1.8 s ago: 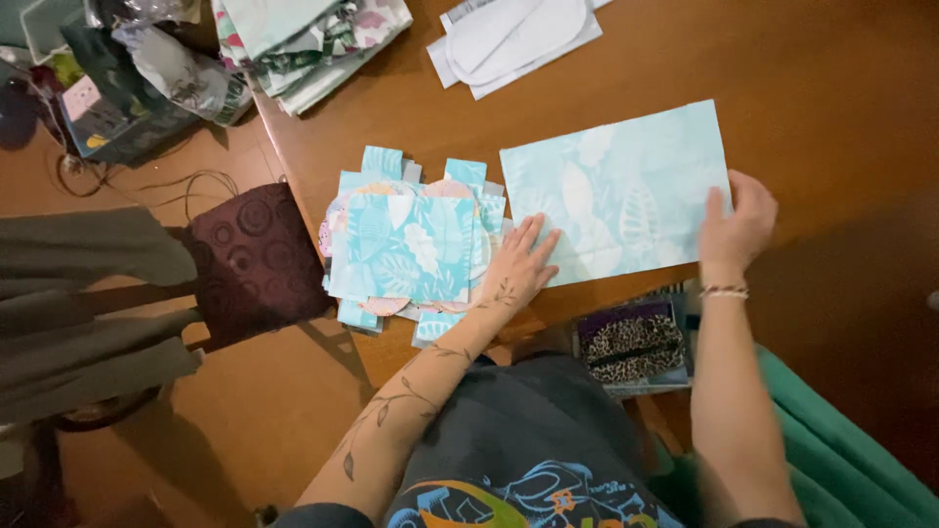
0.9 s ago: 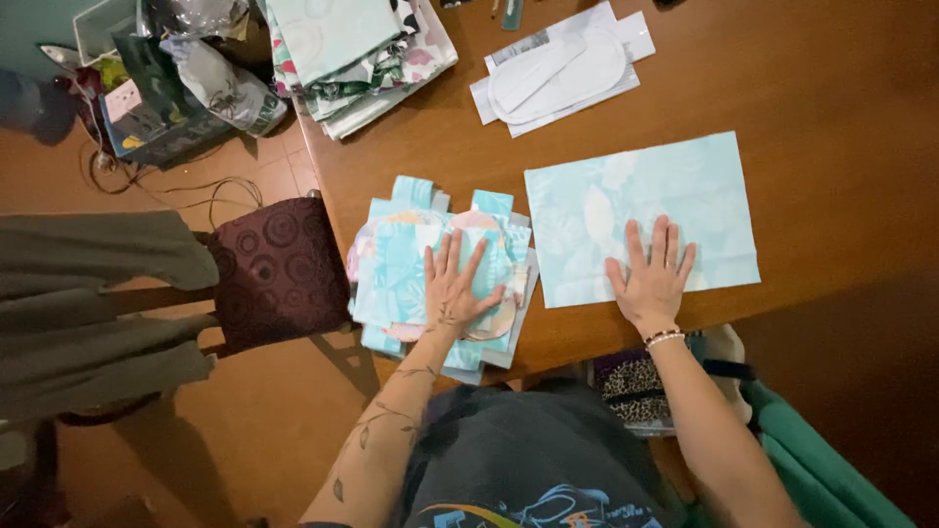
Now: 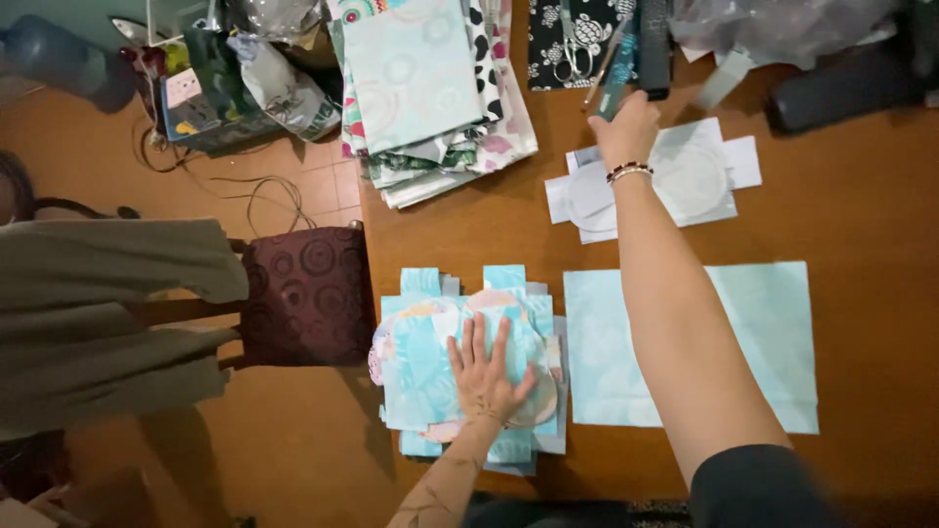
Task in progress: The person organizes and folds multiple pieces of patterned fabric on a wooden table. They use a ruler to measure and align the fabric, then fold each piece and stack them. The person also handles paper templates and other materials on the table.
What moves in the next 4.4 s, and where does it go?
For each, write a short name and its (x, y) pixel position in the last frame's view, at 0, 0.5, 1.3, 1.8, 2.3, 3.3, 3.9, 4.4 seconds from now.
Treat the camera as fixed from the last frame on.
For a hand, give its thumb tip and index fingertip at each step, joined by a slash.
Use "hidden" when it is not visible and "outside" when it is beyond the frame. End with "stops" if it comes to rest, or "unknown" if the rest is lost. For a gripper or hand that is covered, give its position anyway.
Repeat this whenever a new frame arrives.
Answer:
translucent blue ruler: (622, 62) (626, 60) (628, 53) (620, 219) (628, 353) stops
left hand: (531, 360)/(506, 318) (530, 357)/(505, 315) (532, 358)/(506, 318) (533, 366)/(510, 320) (553, 367)/(526, 325) (646, 364)/(638, 320) stops
right hand: (590, 121)/(623, 110) (595, 120)/(630, 117) (617, 110)/(616, 106) (633, 334)/(634, 329) (633, 456)/(640, 448) (635, 454)/(646, 457) (644, 442)/(653, 466) (644, 442)/(655, 468)

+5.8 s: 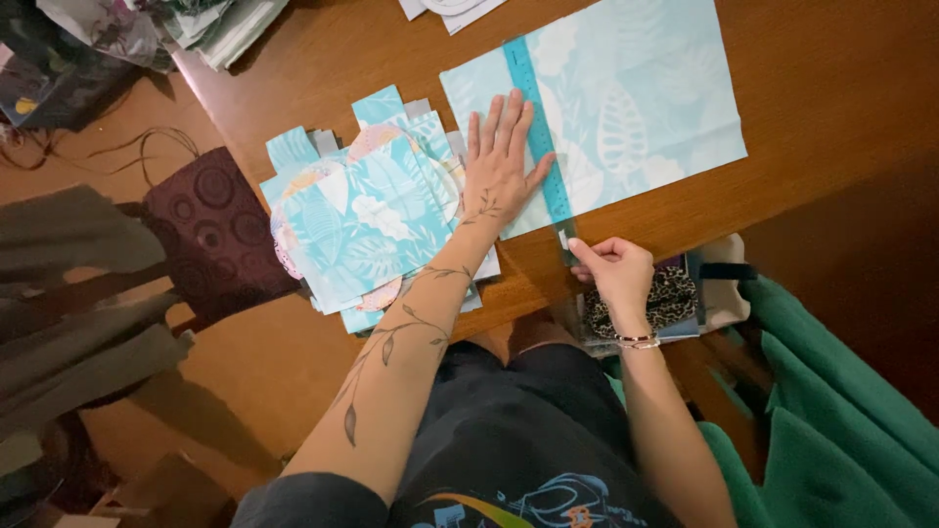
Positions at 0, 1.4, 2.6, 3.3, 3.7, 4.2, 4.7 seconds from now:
translucent blue ruler: (541, 153) (660, 84) (715, 88) (820, 232) (860, 314) stops
left hand: (554, 150)/(531, 103) (580, 232)/(571, 147) (583, 233)/(566, 156) (495, 145)/(496, 94) (514, 197)/(501, 149) (528, 290)/(520, 248) (526, 240)/(514, 206)
right hand: (571, 241)/(586, 260) (744, 70)/(761, 57) (720, 109)/(745, 77) (742, 106)/(754, 77) (740, 147)/(737, 117) (728, 256)/(733, 229) (731, 213)/(749, 192)

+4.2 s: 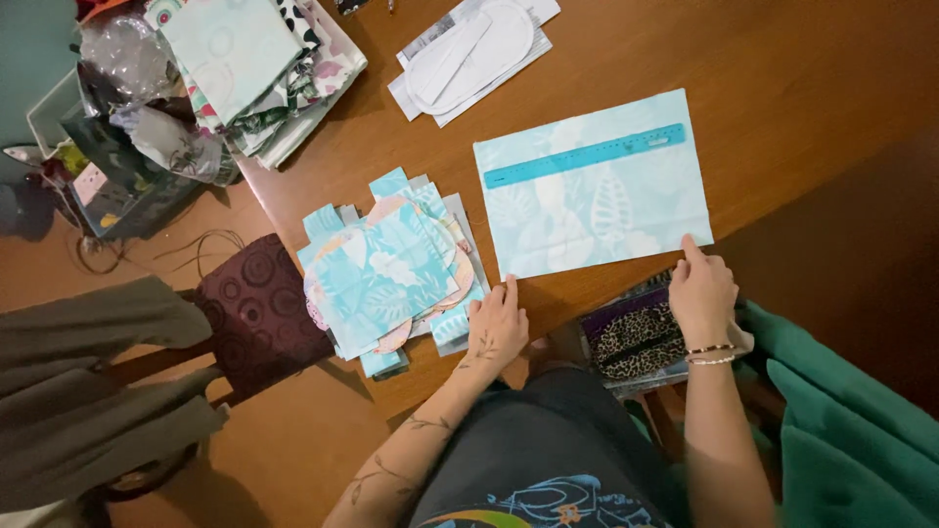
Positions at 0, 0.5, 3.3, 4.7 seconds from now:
left hand: (523, 314)/(512, 278) (516, 269)/(502, 242) (501, 460)/(530, 451) (442, 379)/(444, 385)
right hand: (685, 260)/(687, 239) (685, 229)/(694, 209) (564, 248)/(578, 202) (526, 297)/(527, 287)

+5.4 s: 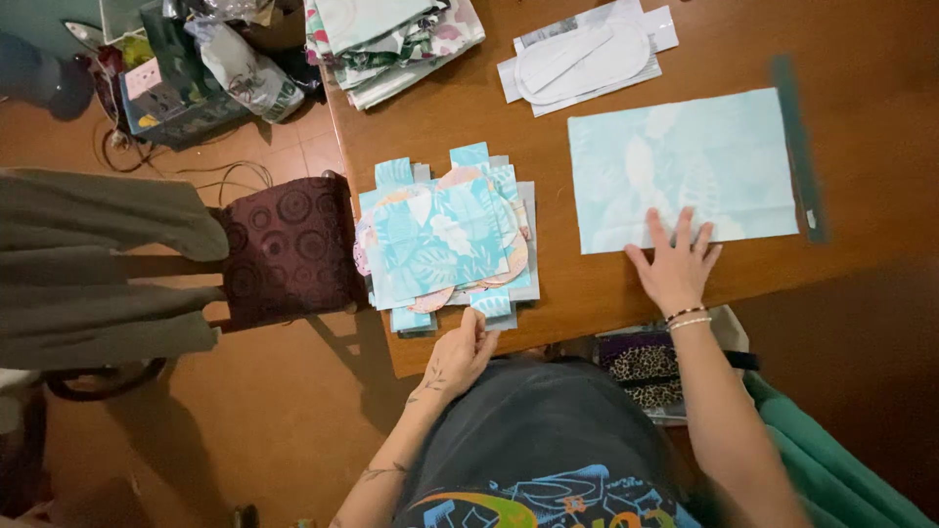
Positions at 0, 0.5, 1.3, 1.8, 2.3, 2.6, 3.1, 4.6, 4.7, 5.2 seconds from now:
large pale blue leaf-print fabric: (682, 172) (688, 169) (736, 151) (782, 123) (788, 104) (770, 108) stops
small turquoise leaf-print fabric: (442, 241) (442, 241) (442, 241) (442, 241) (442, 241) (442, 241) (438, 235) (598, 247) (608, 242) (612, 208)
left hand: (495, 338)/(481, 334) (500, 341)/(486, 336) (501, 344)/(492, 338) (499, 342)/(493, 334) (487, 320)/(482, 311) (488, 283)/(465, 238) (476, 288)/(467, 231) (504, 312)/(508, 303) (507, 313)/(509, 305) (497, 296)/(503, 287)
right hand: (628, 249)/(652, 218) (637, 243)/(659, 210) (681, 224)/(703, 198) (712, 198)/(738, 181) (697, 186)/(724, 168) (533, 259)/(532, 247) (486, 255)/(493, 245) (661, 225)/(661, 215) (668, 214)/(667, 205) (622, 148)/(630, 123)

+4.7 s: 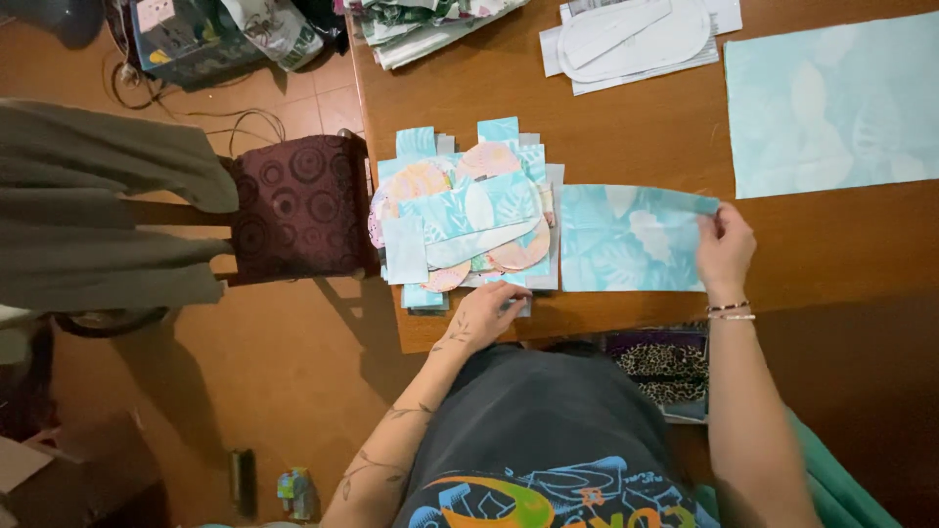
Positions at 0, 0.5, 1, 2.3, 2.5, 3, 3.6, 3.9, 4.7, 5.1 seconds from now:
small turquoise leaf-print fabric: (635, 241) (646, 207) (646, 207) (646, 207) (646, 207) (665, 195) (543, 232) (535, 242) (539, 243) (641, 243)
black turtle-print fabric: hidden outside outside (513, 57) (515, 212) (536, 232) (528, 295) (538, 238) (542, 241) (639, 241)
left hand: (523, 306)/(527, 297) (516, 288)/(522, 279) outside (481, 120)/(486, 128) (503, 261)/(496, 277) (560, 287)/(569, 311) (474, 240)/(469, 227) (474, 253)/(466, 240) (493, 241)/(480, 240) (581, 264)/(564, 249)
right hand: (703, 217)/(703, 208) (665, 142)/(678, 116) outside outside (666, 65)/(680, 51) (705, 205)/(726, 208) (582, 244)/(589, 238) (582, 257)/(595, 249) (587, 252)/(601, 249) (703, 247)/(724, 235)

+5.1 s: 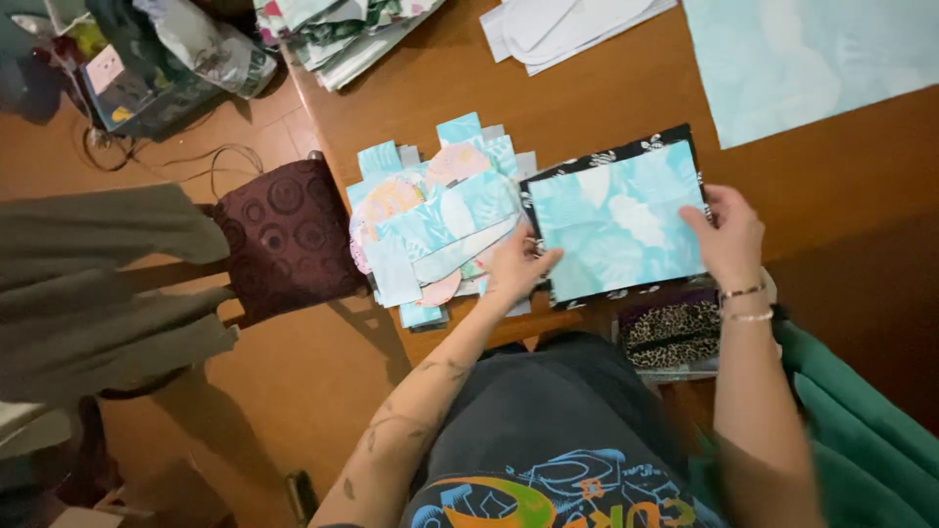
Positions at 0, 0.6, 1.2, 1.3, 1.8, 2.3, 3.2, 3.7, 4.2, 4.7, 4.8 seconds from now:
large pale blue leaf-print fabric: (819, 51) (819, 51) (819, 51) (819, 51) (819, 51) (819, 51) (837, 49) (848, 43) stops
small turquoise leaf-print fabric: (618, 220) (628, 219) (628, 220) (628, 220) (626, 219) (628, 217) (644, 203) (650, 189) stops
black turtle-print fabric: (616, 217) (625, 216) (624, 215) (624, 215) (624, 215) (624, 215) (645, 200) (649, 187) stops
left hand: (560, 254)/(541, 240) (579, 283)/(585, 245) (579, 284)/(584, 246) (580, 284)/(584, 246) (580, 283)/(583, 248) (579, 287)/(585, 255) (618, 289)/(624, 242) (560, 265)/(544, 221) (443, 273)/(411, 235) stops
right hand: (684, 211)/(704, 193) (671, 219)/(701, 204) (677, 210)/(704, 208) (677, 213)/(706, 205) (684, 204)/(696, 207) (681, 208)/(691, 205) (750, 124)/(766, 92) (756, 182)/(796, 155) (762, 222)/(813, 187) (761, 222)/(811, 187) (741, 207)/(760, 187)

